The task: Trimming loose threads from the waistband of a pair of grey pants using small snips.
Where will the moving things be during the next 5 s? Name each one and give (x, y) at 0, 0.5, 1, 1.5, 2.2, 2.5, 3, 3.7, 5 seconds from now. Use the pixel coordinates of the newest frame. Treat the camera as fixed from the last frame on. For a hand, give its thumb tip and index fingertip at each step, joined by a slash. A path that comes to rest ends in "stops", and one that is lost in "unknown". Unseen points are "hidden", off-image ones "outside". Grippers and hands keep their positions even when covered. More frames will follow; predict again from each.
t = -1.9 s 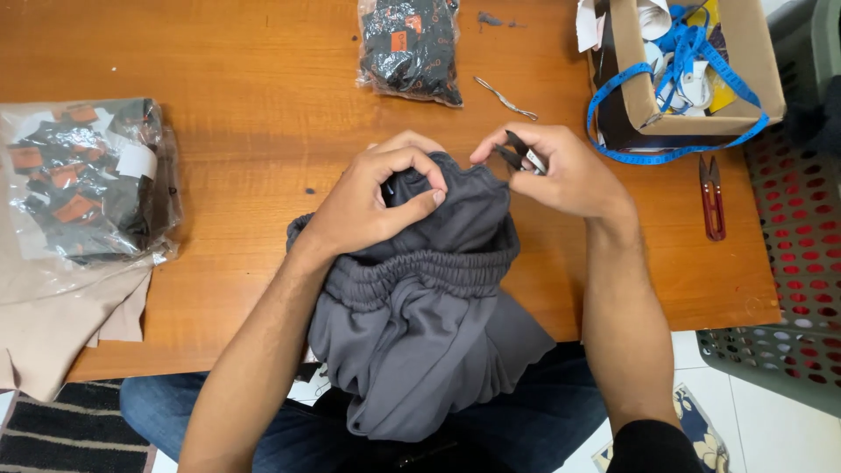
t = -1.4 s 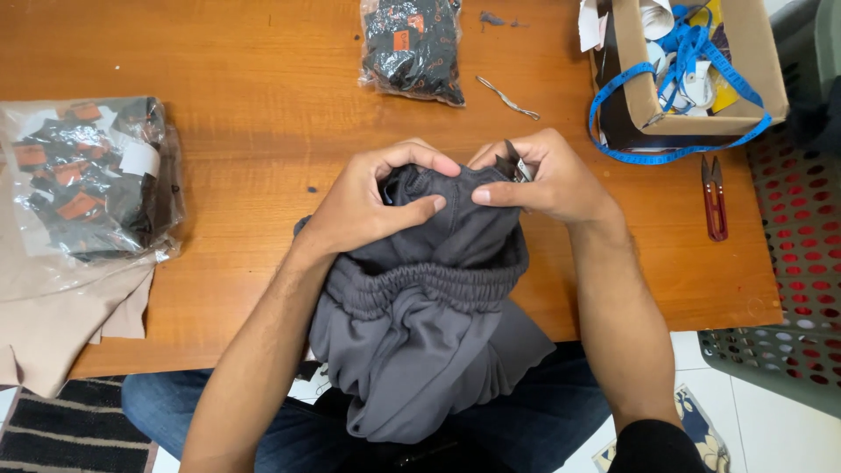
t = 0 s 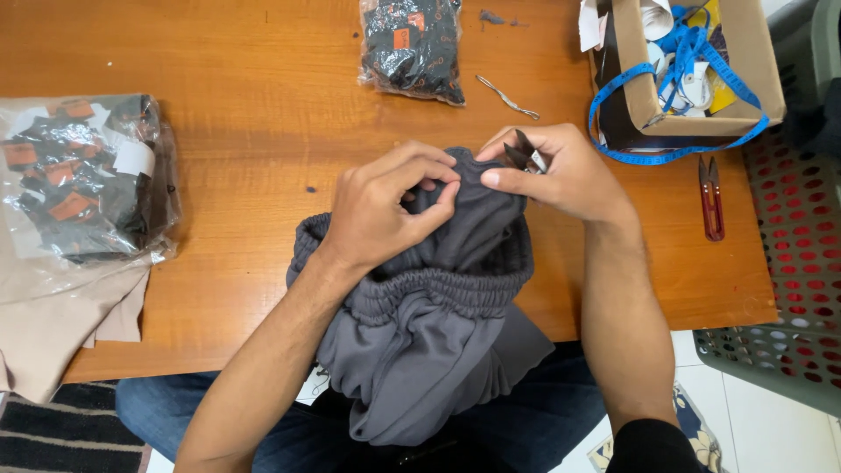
grey pants with elastic waistband: (420, 300) (424, 301) (420, 308) (446, 268) (465, 209) (428, 273) (435, 275) (442, 274) (437, 279)
black thread snips: (526, 154) (520, 159) (502, 200) (546, 83) (503, 105) (487, 113) (511, 165) (524, 151) (518, 176)
left hand: (453, 185)/(452, 182) (471, 205)/(464, 174) (441, 216)/(422, 185) (450, 174)/(469, 160) (432, 6)/(416, 16) (399, 139)/(425, 135) (440, 199)/(431, 176) (423, 185)/(420, 192) (447, 198)/(443, 185)
right hand: (484, 179)/(480, 165) (490, 189)/(483, 175) (466, 244)/(469, 173) (523, 94)/(522, 75) (515, 65)/(500, 43) (473, 124)/(458, 117) (483, 166)/(462, 163) (493, 157)/(477, 136) (469, 178)/(468, 192)

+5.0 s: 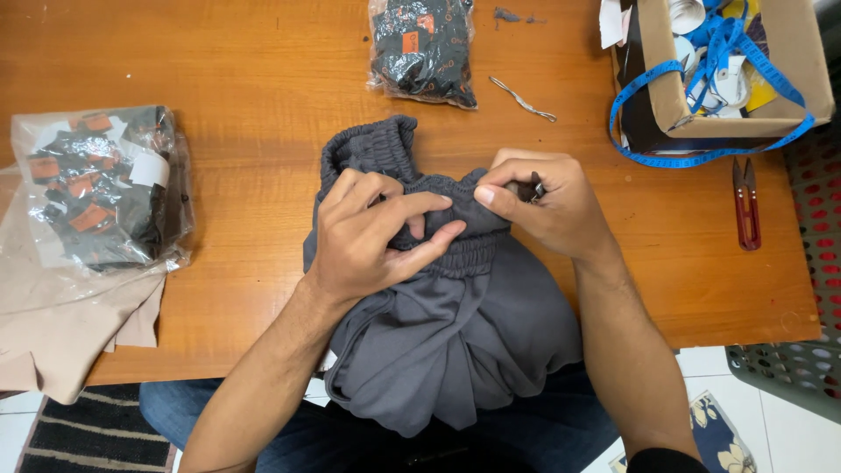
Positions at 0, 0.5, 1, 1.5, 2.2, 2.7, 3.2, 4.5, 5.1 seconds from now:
black thread snips: (530, 188) (546, 186) (542, 194) (500, 217) (495, 213) (490, 212) (484, 208) (586, 179) (506, 160)
left hand: (453, 213)/(448, 201) (450, 219)/(457, 220) (451, 224)/(455, 224) (457, 220)/(445, 220) (453, 217)/(448, 216) (458, 221)/(443, 227) (458, 222)/(446, 225) (296, 444)/(302, 435) (453, 198)/(443, 181)
right hand: (478, 190)/(477, 204) (488, 178)/(491, 193) (542, 191)/(525, 160) (480, 215)/(493, 196) (484, 211)/(497, 200) (477, 211)/(493, 199) (478, 205)/(489, 203) (531, 162)/(528, 163) (480, 180)/(472, 165)

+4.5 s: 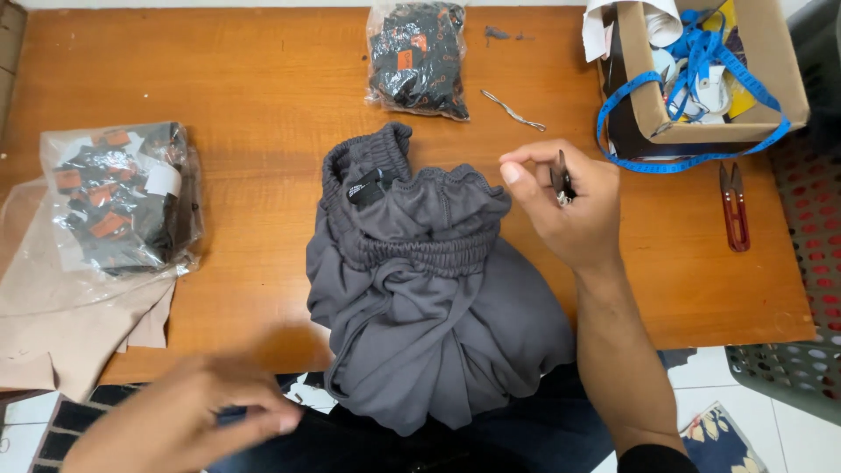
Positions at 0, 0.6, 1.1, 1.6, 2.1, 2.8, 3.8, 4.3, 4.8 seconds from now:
black thread snips: (562, 180) (490, 165) (508, 155) (505, 156) (511, 145) (510, 144) (501, 151) stops
left hand: (294, 432)/(300, 426) (440, 200)/(431, 184) (430, 183)/(447, 177) (432, 187)/(447, 180) (424, 177)/(445, 145) (437, 183)/(438, 160) (449, 197)/(450, 168) (450, 194)/(448, 174) (449, 191)/(445, 162)
right hand: (511, 166)/(509, 166) (466, 184)/(459, 170) (476, 172)/(473, 157) (470, 172)/(470, 156) (476, 165)/(479, 150) (474, 165)/(476, 146) (461, 182)/(467, 148) (461, 181)/(466, 153) (457, 182)/(471, 148)

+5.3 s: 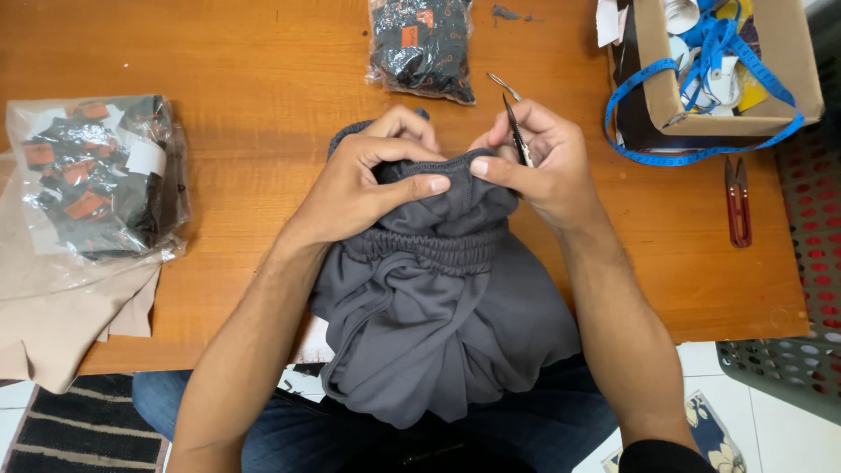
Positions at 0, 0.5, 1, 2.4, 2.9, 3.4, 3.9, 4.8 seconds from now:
black thread snips: (518, 135) (509, 147) (525, 132) (513, 188) (509, 202) (508, 203) (521, 193) (501, 174)
left hand: (448, 185)/(453, 167) (446, 181)/(457, 185) (436, 176)/(450, 178) (439, 182)/(458, 183) (443, 188)/(464, 195) (444, 188)/(466, 196) (447, 176)/(467, 174) (441, 159)/(454, 153)
right hand: (468, 166)/(489, 136) (467, 169)/(486, 140) (521, 144)/(513, 113) (479, 185)/(483, 172) (474, 204)/(475, 191) (476, 205)/(475, 193) (479, 192)/(481, 178) (471, 162)/(478, 139)

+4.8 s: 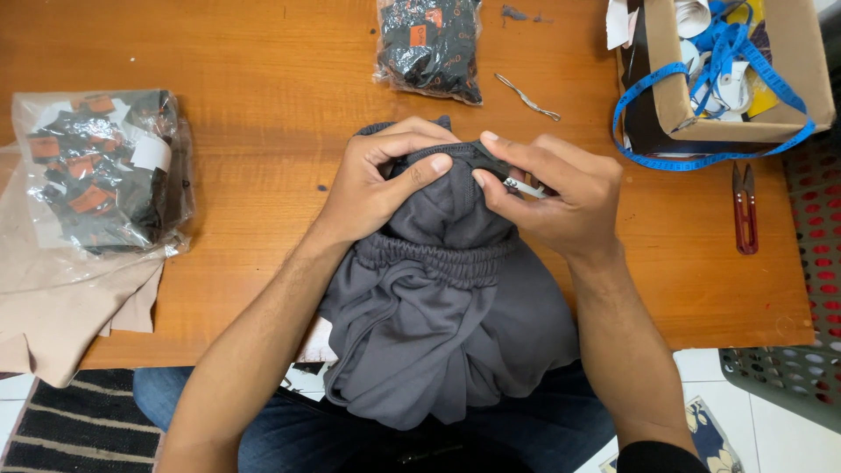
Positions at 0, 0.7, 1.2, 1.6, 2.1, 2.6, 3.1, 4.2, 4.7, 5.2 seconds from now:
black thread snips: (510, 176) (505, 175) (505, 175) (505, 174) (535, 162) (528, 160) (527, 157) (529, 150) (503, 168) (502, 167)
left hand: (450, 160)/(462, 154) (454, 156)/(459, 142) (452, 155)/(457, 140) (452, 156)/(459, 145) (455, 156)/(466, 147) (464, 168)/(462, 141) (462, 166)/(458, 162) (459, 181)/(460, 158) (456, 163)/(452, 140) (455, 164)/(452, 140)
right hand: (479, 164)/(487, 140) (478, 157)/(486, 133) (475, 156)/(486, 133) (475, 157)/(486, 132) (473, 173)/(485, 125) (486, 164)/(480, 164) (484, 166)/(475, 169) (490, 159)/(511, 103) (467, 165)/(481, 135) (464, 162)/(474, 134)

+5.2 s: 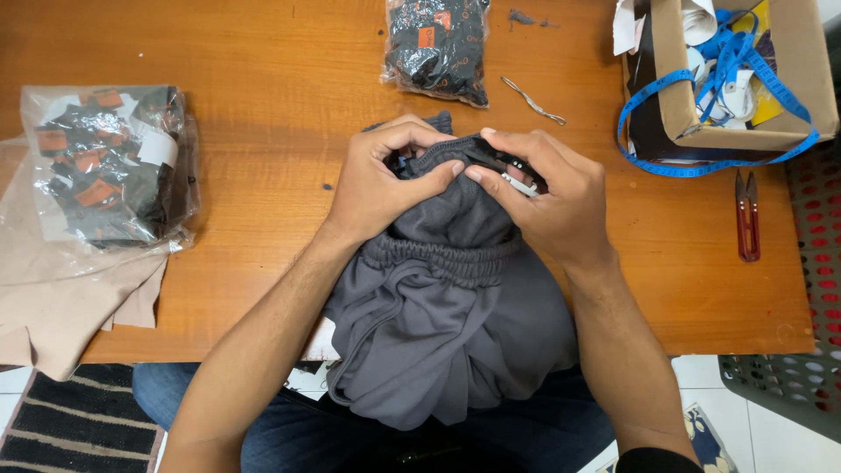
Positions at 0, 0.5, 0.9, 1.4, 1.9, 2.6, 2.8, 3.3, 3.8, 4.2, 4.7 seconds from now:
black thread snips: (509, 169) (509, 170) (509, 168) (504, 173) (538, 162) (533, 163) (532, 167) (541, 170) (528, 198) (512, 196) (509, 196)
left hand: (462, 166)/(459, 142) (463, 168)/(460, 144) (466, 171)/(466, 147) (467, 174)/(467, 148) (467, 172)/(467, 134) (476, 181)/(472, 164) (476, 178)/(470, 169) (471, 171)/(470, 170) (468, 173)/(466, 173) (472, 175)/(473, 176) (474, 175)/(475, 177)
right hand: (471, 164)/(482, 137) (473, 162)/(483, 139) (473, 160)/(484, 136) (480, 161)/(481, 149) (496, 164)/(511, 116) (489, 177)/(489, 159) (487, 183)/(490, 166) (511, 177)/(522, 132) (504, 185)/(502, 173) (505, 185)/(502, 180) (502, 186)/(501, 186)

